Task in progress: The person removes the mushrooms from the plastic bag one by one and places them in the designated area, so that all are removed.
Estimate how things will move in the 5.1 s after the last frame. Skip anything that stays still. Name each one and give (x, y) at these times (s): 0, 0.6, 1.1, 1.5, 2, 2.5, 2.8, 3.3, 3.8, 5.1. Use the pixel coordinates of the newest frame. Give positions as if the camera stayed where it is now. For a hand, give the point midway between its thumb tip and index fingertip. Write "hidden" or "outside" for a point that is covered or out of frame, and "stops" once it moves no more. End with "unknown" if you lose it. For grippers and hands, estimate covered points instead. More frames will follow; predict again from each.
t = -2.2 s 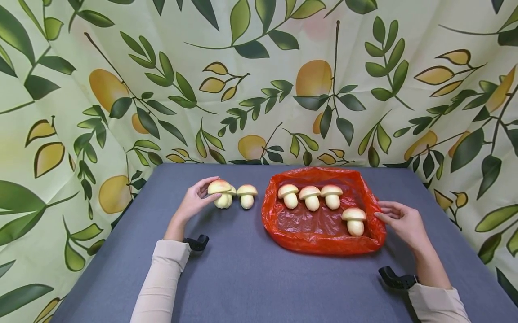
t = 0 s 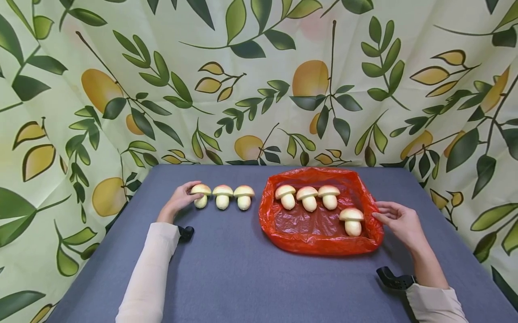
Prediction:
left hand: (203, 189) (203, 188) (201, 181) (214, 181) (236, 186) (266, 194) (282, 198) (300, 202) (316, 207) (351, 214)

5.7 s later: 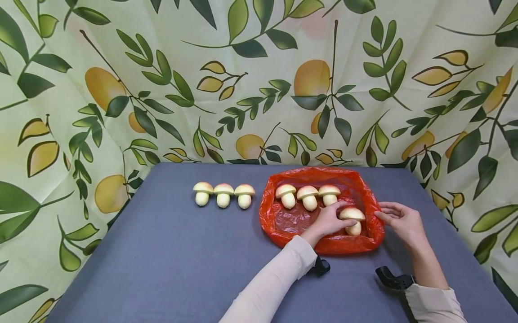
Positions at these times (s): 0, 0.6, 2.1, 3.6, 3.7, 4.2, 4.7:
toy mushroom: (353, 220) (353, 221) (337, 215) (285, 222) (282, 223) (268, 221) (258, 216)
left hand: (358, 214) (358, 217) (340, 209) (287, 217) (284, 216) (268, 215) (258, 210)

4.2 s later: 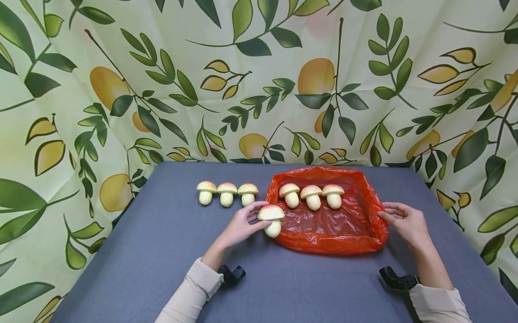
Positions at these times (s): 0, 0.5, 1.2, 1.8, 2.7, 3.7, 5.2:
toy mushroom: (272, 220) (262, 215) (250, 219) (245, 219) stops
left hand: (272, 214) (262, 210) (250, 213) (247, 214) (245, 211) (245, 211) (297, 208)

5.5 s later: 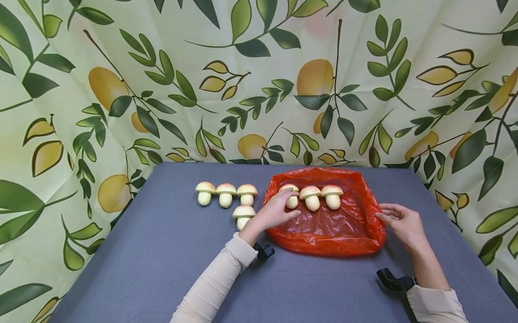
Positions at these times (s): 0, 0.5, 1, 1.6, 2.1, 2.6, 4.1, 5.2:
toy mushroom: (290, 196) (292, 196) (292, 197) (299, 212) (303, 217) (304, 219) (303, 214) (279, 216)
left hand: (302, 205) (305, 201) (304, 203) (309, 211) (310, 212) (310, 213) (309, 206) (282, 209)

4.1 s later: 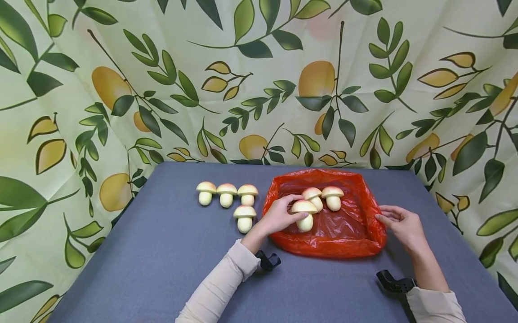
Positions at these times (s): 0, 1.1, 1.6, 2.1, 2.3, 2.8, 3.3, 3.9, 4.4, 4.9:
toy mushroom: (303, 214) (279, 216) (259, 219) (239, 217) (233, 215) (223, 214) stops
left hand: (310, 207) (283, 210) (261, 212) (240, 211) (234, 210) (223, 208) stops

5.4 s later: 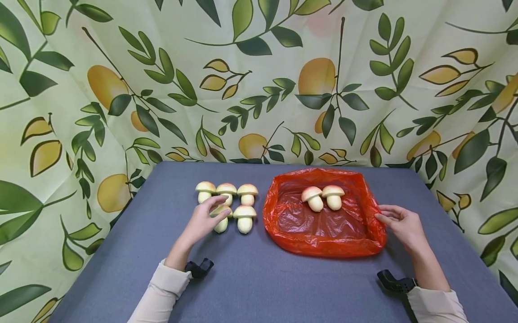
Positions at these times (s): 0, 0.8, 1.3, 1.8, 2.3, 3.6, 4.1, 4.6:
toy mushroom: (313, 197) (313, 197) (313, 197) (313, 197) (313, 197) (315, 198) (315, 203) (319, 208)
left hand: (231, 206) (272, 209) (296, 212) (310, 210) (320, 212) (326, 203) stops

